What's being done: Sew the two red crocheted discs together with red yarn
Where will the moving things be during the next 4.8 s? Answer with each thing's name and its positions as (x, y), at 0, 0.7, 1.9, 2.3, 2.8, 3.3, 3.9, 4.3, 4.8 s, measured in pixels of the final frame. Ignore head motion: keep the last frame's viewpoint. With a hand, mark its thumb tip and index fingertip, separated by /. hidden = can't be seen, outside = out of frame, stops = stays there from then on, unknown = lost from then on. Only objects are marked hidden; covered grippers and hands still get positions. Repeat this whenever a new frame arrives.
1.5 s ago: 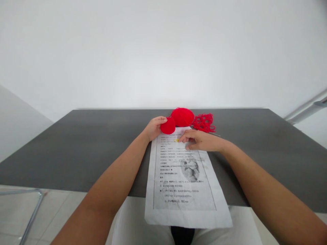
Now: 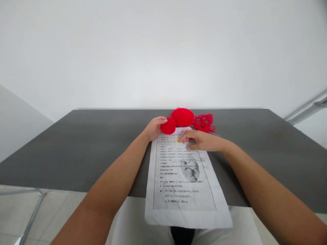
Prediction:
red crocheted disc: (168, 126) (168, 126) (168, 126) (169, 126) (169, 126) (168, 126) (168, 126) (168, 126) (175, 137)
left hand: (169, 121)/(167, 121) (169, 121)/(167, 121) (169, 121)/(167, 121) (169, 121)/(167, 121) (169, 121)/(167, 122) (169, 121)/(167, 121) (169, 121)/(167, 121) (170, 121)/(167, 122) (179, 132)/(179, 129)
right hand: (187, 150)/(180, 145) (187, 149)/(180, 144) (187, 149)/(180, 145) (187, 149)/(180, 145) (187, 149)/(180, 145) (187, 149)/(180, 145) (187, 149)/(180, 144) (188, 149)/(180, 145) (188, 132)/(183, 125)

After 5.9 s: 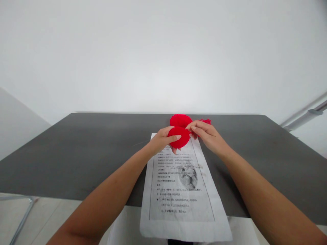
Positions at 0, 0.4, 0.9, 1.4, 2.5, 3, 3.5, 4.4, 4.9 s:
red crocheted disc: (179, 137) (159, 121) (142, 116) (165, 126) (182, 141) (182, 143) (180, 145) (167, 132) (163, 129)
loose red yarn: (203, 122) (202, 127) (203, 128) (206, 130) (205, 130) (207, 128) (207, 131) (200, 133) (203, 133)
left hand: (184, 136)/(182, 136) (162, 119)/(163, 121) (142, 114)/(142, 114) (167, 123)/(166, 119) (187, 135)/(184, 135) (186, 140)/(181, 138) (187, 141)/(183, 141) (171, 127)/(170, 128) (169, 123)/(167, 125)
right hand: (190, 127)/(188, 133) (183, 143)/(181, 143) (209, 115)/(209, 117) (230, 115)/(237, 106) (187, 128)/(192, 143) (184, 137)/(188, 141) (187, 131)/(191, 139) (198, 123)/(203, 129) (216, 115)/(212, 121)

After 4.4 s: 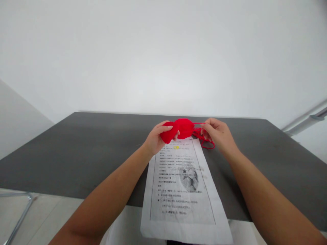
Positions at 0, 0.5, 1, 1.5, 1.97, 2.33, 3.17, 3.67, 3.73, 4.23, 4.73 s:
red crocheted disc: (169, 133) (166, 130) (183, 146) (183, 151) (177, 144) (162, 128) (182, 151) (171, 137) (175, 141) (178, 148) (167, 131)
loose red yarn: (202, 135) (205, 135) (209, 132) (211, 131) (204, 134) (206, 135) (209, 132) (205, 135) (205, 135) (208, 132) (206, 134)
left hand: (173, 128)/(173, 129) (172, 125)/(169, 126) (187, 143)/(183, 142) (188, 145)/(184, 145) (182, 139)/(178, 139) (164, 121)/(161, 123) (188, 147)/(180, 147) (176, 131)/(171, 133) (179, 135)/(174, 135) (186, 144)/(178, 147) (171, 126)/(167, 127)
right hand: (200, 125)/(205, 131) (218, 118)/(213, 123) (187, 132)/(189, 141) (186, 135)/(197, 143) (207, 117)/(214, 129) (233, 112)/(236, 116) (182, 135)/(192, 143) (213, 119)/(218, 113) (205, 121)/(205, 115) (183, 136)/(197, 143) (214, 118)/(220, 113)

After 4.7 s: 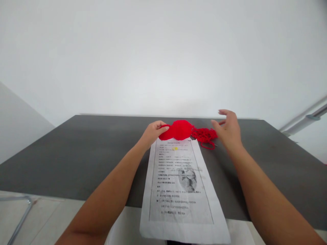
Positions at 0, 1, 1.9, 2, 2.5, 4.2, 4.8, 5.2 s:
red crocheted disc: (166, 133) (169, 136) (163, 134) (171, 138) (179, 148) (173, 142) (179, 151) (166, 137)
left hand: (170, 127)/(166, 129) (170, 129)/(167, 130) (168, 125)/(165, 131) (173, 130)/(170, 134) (183, 143)/(179, 141) (178, 139)/(175, 138) (186, 147)/(179, 145) (173, 133)/(169, 133)
right hand: (211, 120)/(217, 115) (214, 119)/(214, 117) (220, 117)/(220, 120) (213, 120)/(213, 116) (182, 137)/(188, 144) (206, 122)/(206, 115) (180, 140)/(188, 148) unknown

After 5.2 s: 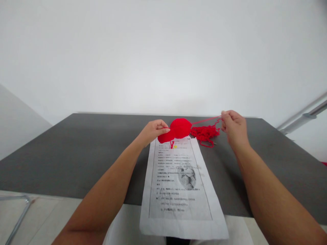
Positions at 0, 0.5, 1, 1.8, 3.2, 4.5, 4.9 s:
red crocheted disc: (166, 135) (175, 137) (178, 137) (182, 136) (184, 140) (181, 146) (179, 143)
loose red yarn: (207, 131) (209, 129) (209, 129) (209, 129) (209, 129) (197, 134) (200, 133)
left hand: (173, 131)/(168, 131) (177, 136)/(174, 129) (181, 132)/(177, 129) (183, 132)/(180, 131) (179, 139)/(187, 136) (186, 141)/(184, 144) (185, 141)/(183, 144)

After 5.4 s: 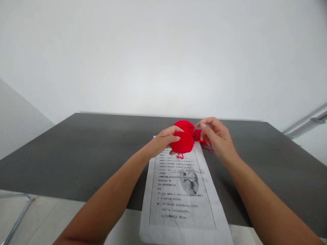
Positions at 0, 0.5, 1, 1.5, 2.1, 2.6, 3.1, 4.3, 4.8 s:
red crocheted disc: (182, 142) (183, 140) (188, 140) (188, 139) (188, 138) (189, 138) (188, 144) (186, 150) (186, 149)
loose red yarn: (201, 137) (215, 129) (215, 129) (215, 129) (215, 129) (215, 129) (215, 129) (211, 130) (209, 136)
left hand: (182, 139)/(183, 136) (183, 135)/(182, 134) (185, 140)/(186, 142) (187, 140)/(187, 139) (185, 138)/(189, 139) (184, 139)/(191, 136) (191, 141)/(188, 141) (192, 143)/(182, 149) (191, 141)/(185, 147)
right hand: (199, 123)/(198, 127) (185, 145)/(191, 150) (194, 135)/(196, 143) (194, 136)/(193, 142) (191, 140)/(198, 151) (199, 132)/(199, 152) (192, 143)/(204, 157) (188, 134)/(195, 148) (238, 108)/(239, 124)

